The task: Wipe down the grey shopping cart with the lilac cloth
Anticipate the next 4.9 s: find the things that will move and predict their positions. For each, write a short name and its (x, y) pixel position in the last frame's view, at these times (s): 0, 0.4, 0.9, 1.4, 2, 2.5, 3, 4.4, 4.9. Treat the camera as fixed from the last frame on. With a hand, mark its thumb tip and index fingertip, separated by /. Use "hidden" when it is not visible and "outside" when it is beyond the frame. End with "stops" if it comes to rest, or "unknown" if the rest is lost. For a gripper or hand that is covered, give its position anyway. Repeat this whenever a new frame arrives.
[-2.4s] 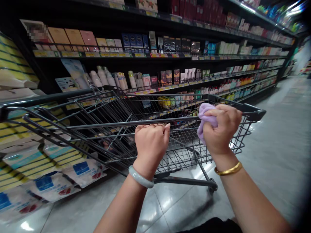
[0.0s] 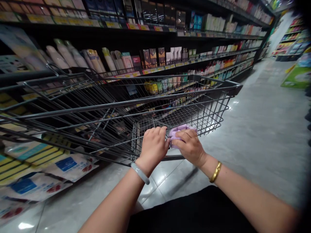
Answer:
grey wire shopping cart: (136, 118) (135, 118) (134, 120) (134, 121) (134, 120) (134, 121) (131, 121) (132, 124) (131, 125)
lilac cloth: (179, 133) (184, 131) (195, 132) (196, 130) (191, 131) (184, 127) (186, 128) (189, 131) (182, 137)
left hand: (168, 138)/(166, 128) (166, 140)/(164, 131) (166, 140)/(163, 134) (173, 142)/(170, 127) (172, 143)/(169, 131) (171, 144)/(168, 134) (171, 144)/(167, 136) (167, 145)/(164, 142) (176, 146)/(172, 134)
right hand: (174, 142)/(170, 142) (183, 135)/(178, 134) (199, 130)/(194, 128) (199, 129)/(195, 126) (194, 129)/(189, 129) (183, 127)/(179, 130) (183, 129)/(180, 130) (191, 133)/(188, 127) (190, 137)/(184, 136)

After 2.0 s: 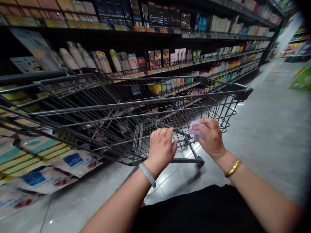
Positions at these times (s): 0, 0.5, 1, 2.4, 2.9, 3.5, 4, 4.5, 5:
lilac cloth: (196, 129) (190, 125) (191, 126) (194, 129) (187, 135) (205, 128) (202, 132) (209, 127) (199, 129)
left hand: (176, 140)/(174, 129) (176, 141)/(173, 132) (176, 142)/(172, 133) (172, 142)/(169, 140) (181, 143)/(177, 131) (180, 143)/(176, 138) (180, 143)/(176, 138) (182, 144)/(181, 133) (183, 145)/(181, 135)
right hand: (198, 128)/(194, 127) (188, 125)/(185, 128) (188, 128)/(185, 127) (196, 131)/(193, 125) (195, 136)/(189, 134) (205, 128)/(202, 125) (206, 130)/(203, 128) (208, 127)/(206, 124) (201, 129)/(199, 127)

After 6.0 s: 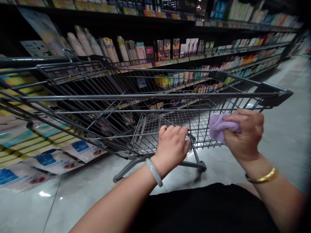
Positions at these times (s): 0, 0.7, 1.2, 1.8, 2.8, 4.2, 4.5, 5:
grey wire shopping cart: (146, 111) (145, 111) (145, 111) (142, 112) (156, 109) (165, 105) (160, 105) (171, 110)
lilac cloth: (221, 126) (202, 133) (208, 136) (210, 141) (227, 134) (247, 116) (240, 121) (250, 140)
left hand: (190, 140)/(188, 131) (189, 138)/(188, 129) (190, 138)/(189, 130) (188, 138)/(189, 127) (214, 140)/(219, 124) (266, 91)/(238, 95) (264, 92)/(238, 97) (303, 106)/(256, 111)
right hand: (222, 125)/(220, 121) (201, 139)/(196, 139) (205, 141)/(203, 140) (218, 140)/(211, 140) (238, 129)/(229, 126) (254, 117)/(255, 111) (247, 124)/(240, 120) (246, 144)/(241, 143)

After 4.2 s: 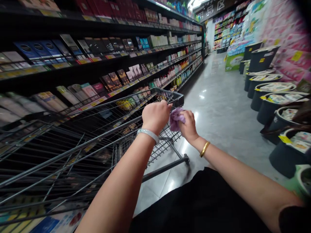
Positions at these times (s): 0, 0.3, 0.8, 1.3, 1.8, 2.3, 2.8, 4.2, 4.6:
grey wire shopping cart: (112, 142) (107, 145) (112, 148) (119, 145) (135, 132) (143, 131) (143, 128) (133, 140) hidden
lilac cloth: (176, 119) (175, 124) (184, 134) (192, 142) (186, 144) (183, 147) (183, 157) (160, 163) (157, 176)
left hand: (171, 104)/(163, 109) (170, 106)/(163, 111) (182, 111)/(170, 119) (195, 113)/(180, 120) (188, 114)/(171, 121) (180, 120)/(165, 125) (165, 131)/(151, 137) (135, 178)/(127, 187) unknown
right hand: (180, 117)/(178, 114) (180, 124)/(175, 123) (184, 138)/(181, 139) (192, 147)/(187, 150) (186, 151)/(184, 156) (184, 153)/(181, 156) (188, 160)/(184, 164) (160, 164)/(159, 164) (157, 186)/(157, 190)

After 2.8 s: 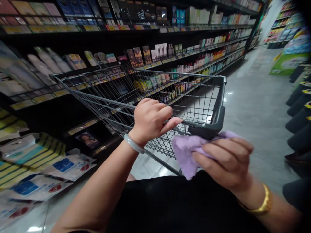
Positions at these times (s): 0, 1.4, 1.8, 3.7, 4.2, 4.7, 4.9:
grey wire shopping cart: (158, 110) (146, 118) hidden hidden hidden (141, 123) (139, 123)
lilac cloth: (192, 152) (169, 149) (161, 161) (163, 177) (159, 173) (174, 162) (165, 168)
left hand: (181, 120)/(163, 122) (141, 155)/(131, 160) unknown
right hand: (197, 157)/(192, 160) (168, 151)/(169, 150) (158, 170)/(158, 173) (166, 179)/(160, 174) (170, 172)/(163, 174) (178, 161)/(171, 162) (170, 172)/(162, 174)

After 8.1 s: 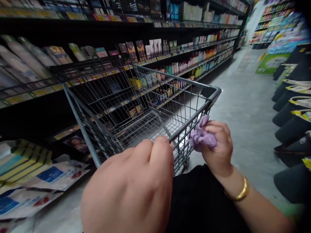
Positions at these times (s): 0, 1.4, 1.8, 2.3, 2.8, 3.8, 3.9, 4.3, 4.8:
grey wire shopping cart: (141, 120) (147, 119) (146, 121) (145, 120) (144, 119) (145, 131) (143, 132) (146, 136) (149, 135)
lilac cloth: (202, 136) (190, 155) (183, 169) (198, 161) (211, 92) (226, 120) (229, 123) (229, 132) (212, 140)
left hand: (154, 157)/(160, 165) (163, 154)/(160, 158) (159, 154)/(159, 163) (156, 156)/(160, 162) (160, 158)/(167, 160) unknown
right hand: (195, 140)/(199, 134) (196, 161)/(194, 154) (192, 166)/(190, 161) (200, 153)/(201, 148) (207, 106)/(219, 85) (223, 115)/(219, 112) (224, 119)/(221, 114) (221, 129)/(221, 121) (199, 141)/(207, 128)

